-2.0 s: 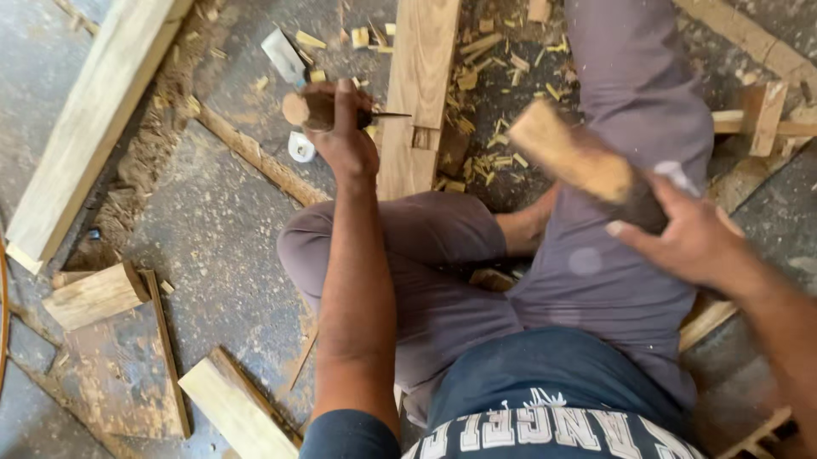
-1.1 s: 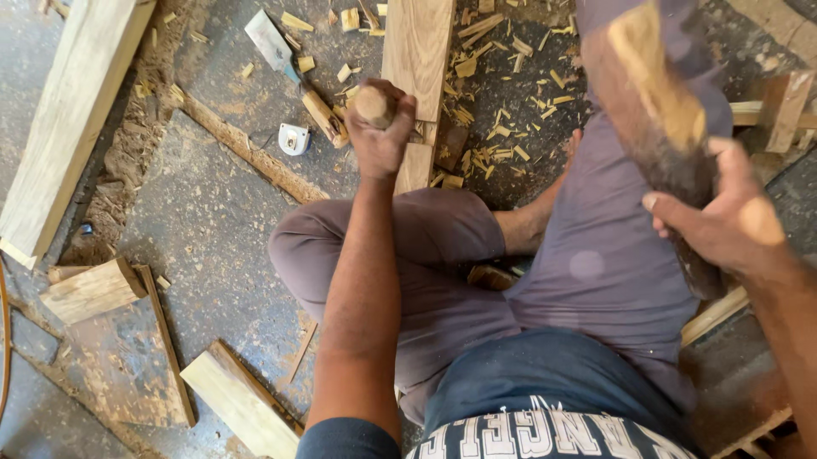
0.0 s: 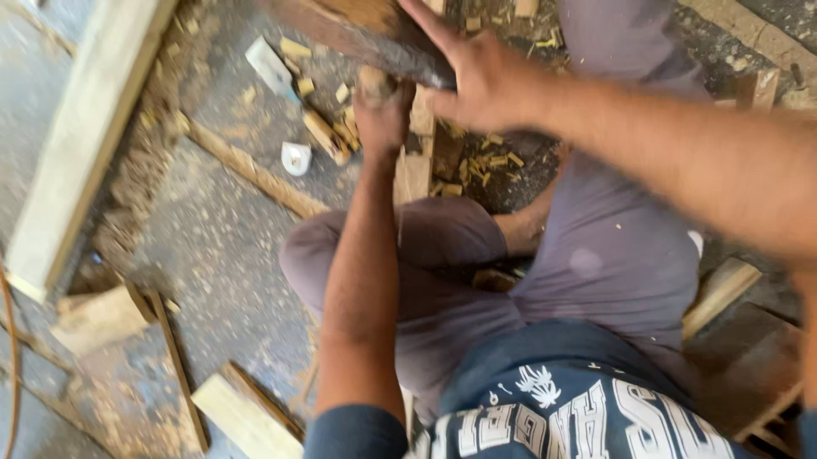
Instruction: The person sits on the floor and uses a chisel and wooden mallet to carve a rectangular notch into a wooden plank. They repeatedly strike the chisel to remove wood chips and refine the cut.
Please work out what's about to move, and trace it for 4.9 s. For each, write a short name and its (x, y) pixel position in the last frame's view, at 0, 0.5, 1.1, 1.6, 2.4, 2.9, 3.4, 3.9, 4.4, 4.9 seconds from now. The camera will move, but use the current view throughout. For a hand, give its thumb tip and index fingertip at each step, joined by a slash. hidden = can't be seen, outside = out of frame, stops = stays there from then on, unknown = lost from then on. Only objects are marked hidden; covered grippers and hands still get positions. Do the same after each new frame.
narrow chisel with dark wooden handle: (379, 87) (373, 143) (357, 144) (358, 137) (362, 124) (361, 110) (368, 115) (374, 120) (360, 143) hidden
club-shaped wooden mallet: (377, 36) (502, 167) (477, 134) (105, 226) (512, 153) (515, 148) (230, 89) (504, 128) (516, 138) (149, 392)
left hand: (410, 82)/(399, 83) (387, 121)/(376, 122) (361, 121)/(351, 125) (389, 137)/(369, 119) (364, 103)/(340, 92) (386, 88)/(374, 91) (383, 102)/(369, 96) (402, 106)/(392, 106) (370, 127)/(355, 127) (389, 153)/(377, 146)
right hand: (432, 110)/(409, 8) (494, 189)/(524, 148) (484, 192)/(510, 111) (398, 236)/(336, 180) (507, 185)/(539, 127) (510, 183)/(543, 121) (412, 146)/(364, 41) (513, 187)/(545, 102) (515, 182)/(557, 109) (402, 270)/(454, 291)

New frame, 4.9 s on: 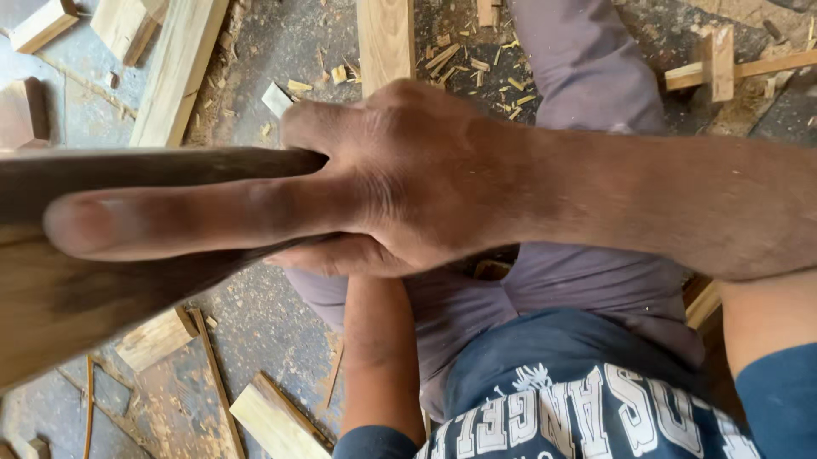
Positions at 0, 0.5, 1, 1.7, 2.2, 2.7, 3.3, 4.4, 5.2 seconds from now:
narrow chisel with dark wooden handle: hidden hidden hidden hidden hidden (356, 155) (350, 119) (354, 141) (356, 145)
club-shaped wooden mallet: (115, 274) (125, 331) (210, 284) (357, 155) (248, 213) (392, 120) (498, 129) (498, 138) (501, 139)
left hand: (384, 158)/(372, 153) (394, 183)/(383, 174) (369, 180)/(367, 160) (360, 122)/(346, 109) (375, 159)/(362, 146) (371, 142)/(362, 139) (323, 79)/(325, 91) (348, 116)/(335, 115) (353, 120)/(346, 122)
right hand: (349, 225)/(322, 191) (345, 259)/(290, 242) (397, 234)/(335, 200) (477, 189)/(431, 100) (407, 225)/(352, 91) (457, 175)/(438, 92) (493, 166)/(519, 112) stops

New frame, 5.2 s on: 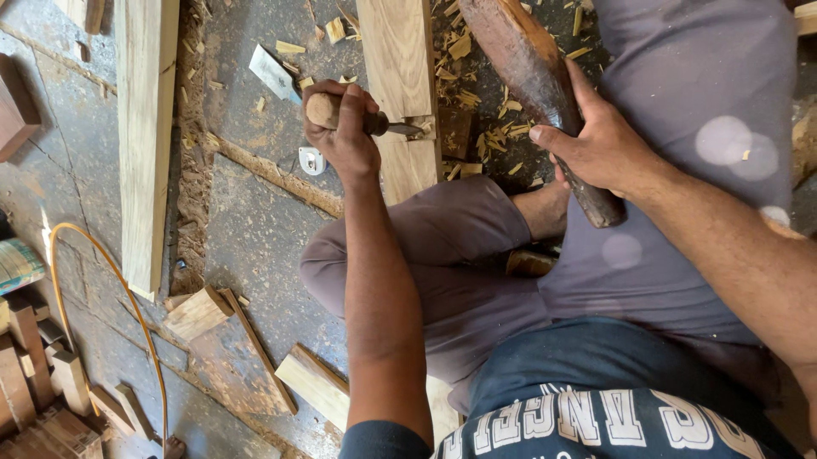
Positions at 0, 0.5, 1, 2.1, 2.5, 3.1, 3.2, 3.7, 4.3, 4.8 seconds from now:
narrow chisel with dark wooden handle: (360, 120) (366, 97) (374, 75) (367, 121) (394, 121) (441, 121) (410, 141) (360, 135) (430, 105) (443, 112)
club-shaped wooden mallet: (543, 96) (541, 37) (576, 51) (326, 83) (410, 135) (542, 126) (549, 128) (540, 139) (576, 104) (590, 107)
left hand: (353, 88)/(345, 91) (383, 83)/(379, 83) (378, 41)/(375, 47) (395, 107)/(388, 108) (421, 108)/(406, 93) (464, 94)/(435, 86) (444, 110)/(431, 108) (384, 115)/(365, 109) (458, 98)/(440, 96) (458, 105)/(446, 82)
right hand: (535, 136)/(571, 57) (460, 13)/(441, 13) (378, 113)/outside (432, 209)/(277, 107) (500, 180)/(445, 102) (531, 149)/(537, 113) (539, 149)/(546, 111) (529, 164)/(549, 113) (566, 203)/(611, 115) (583, 153)/(589, 146)

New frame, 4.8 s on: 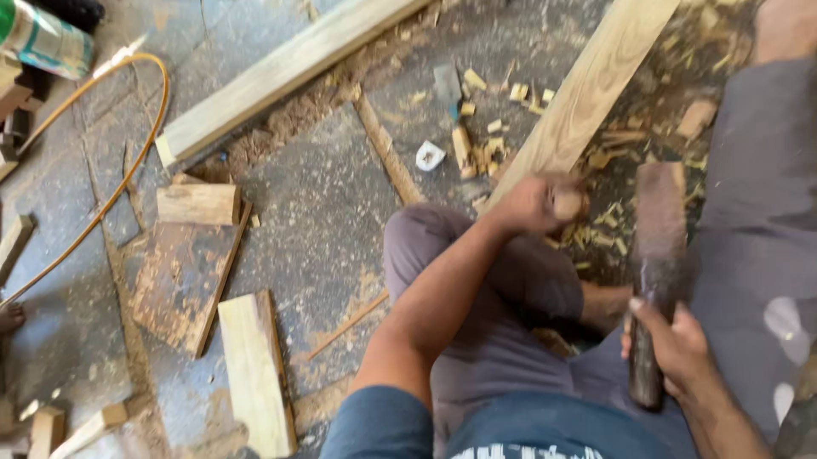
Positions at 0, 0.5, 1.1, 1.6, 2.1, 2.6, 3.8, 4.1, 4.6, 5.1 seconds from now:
narrow chisel with dark wooden handle: (564, 203) (603, 194) (607, 218) (603, 203) (612, 209) (603, 208) (605, 172) (569, 148) (530, 155) (497, 161)
club-shaped wooden mallet: (656, 274) (646, 273) (780, 308) (762, 348) (795, 366) (741, 315) (679, 237) (793, 259) (613, 184) (663, 254)
left hand: (581, 206)/(582, 186) (634, 207)/(644, 169) (654, 252)/(665, 215) (633, 228)/(640, 184) (637, 224)/(652, 196) (633, 228)/(646, 199) (644, 179)/(629, 148) (599, 157)/(589, 142) (586, 169)/(580, 144) (484, 130)/(481, 125)
right hand: (633, 303)/(636, 302) (634, 285)/(631, 293) (696, 333)/(710, 322) (759, 352)/(785, 326) (731, 337)/(771, 318) (646, 324)/(660, 313) (670, 304)/(689, 286) (741, 289)/(736, 276) (639, 248)/(668, 204) (640, 282)/(647, 279)

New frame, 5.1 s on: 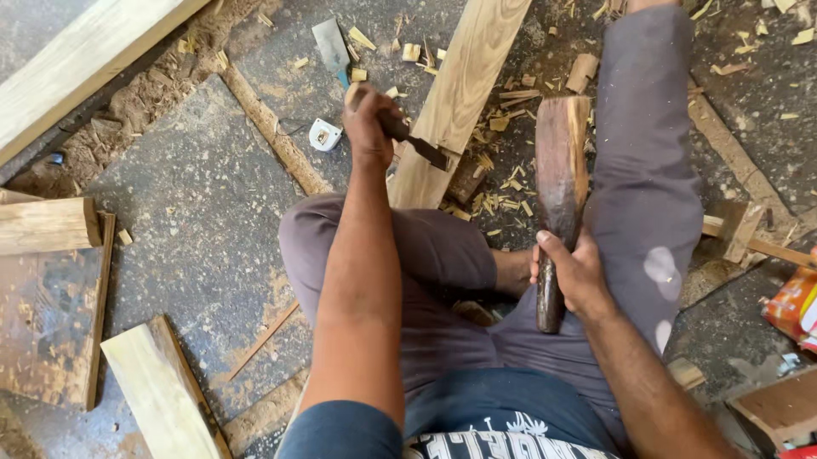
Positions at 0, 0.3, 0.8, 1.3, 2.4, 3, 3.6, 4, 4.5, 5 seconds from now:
narrow chisel with dark wooden handle: (396, 128) (410, 134) (441, 150) (471, 165) (448, 152) (529, 192) (554, 184) (552, 183) (554, 194) (553, 190)
club-shaped wooden mallet: (559, 204) (560, 204) (499, 166) (549, 188) (516, 257) (503, 236) (512, 228) (511, 227) (516, 236) (516, 237)
long notched wooden plank: (434, 143) (434, 143) (434, 143) (434, 143) (434, 143) (434, 143) (438, 117) (439, 133) (446, 146) (426, 147)
left hand: (376, 94)/(371, 88) (423, 116)/(414, 117) (471, 142)/(452, 107) (493, 161)/(487, 143) (438, 122)/(432, 123) (276, 221)/(252, 205) (335, 306)/(338, 295) (334, 282)/(341, 269) (367, 327)/(376, 313) (292, 308)/(305, 287)
right hand: (542, 234)/(548, 229) (544, 248)/(551, 237) (516, 234)/(539, 176) (542, 229)/(554, 197) (502, 271)/(503, 265) (498, 233)/(491, 219) (523, 206)/(516, 200) (518, 214)/(511, 206) (519, 221)/(510, 215) (521, 223)/(513, 217)

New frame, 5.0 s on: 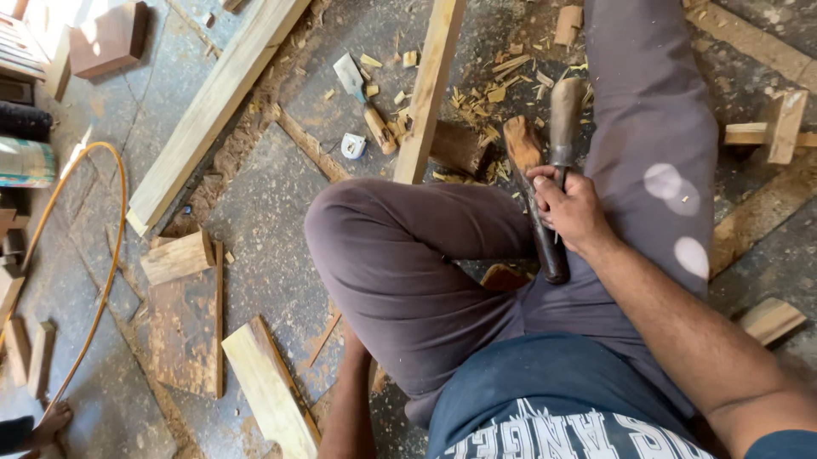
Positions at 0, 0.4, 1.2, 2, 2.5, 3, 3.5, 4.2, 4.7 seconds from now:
narrow chisel with dark wooden handle: (563, 143) (533, 129) (417, 97) (459, 109) (467, 126) (487, 130) (475, 114) (482, 112) (489, 111)
club-shaped wooden mallet: (536, 198) (540, 204) (608, 226) (552, 46) (445, 86) (590, 58) (754, 163) (631, 98) (646, 89)
left hand: (349, 297)/(360, 281) (365, 281)/(367, 280) (436, 109)/(430, 88) (479, 131)/(483, 106) (487, 148)/(493, 108) (498, 155)/(506, 120) (490, 143)/(484, 107) (498, 144)/(509, 102) (495, 149)/(504, 116)
right hand: (538, 182)/(530, 179) (534, 165)/(530, 165) (583, 225)/(622, 158) (542, 129)/(533, 41) (493, 127)/(482, 45) (609, 158)/(623, 98) (699, 154)/(714, 119) (672, 166)/(678, 60) (654, 176)/(671, 61)

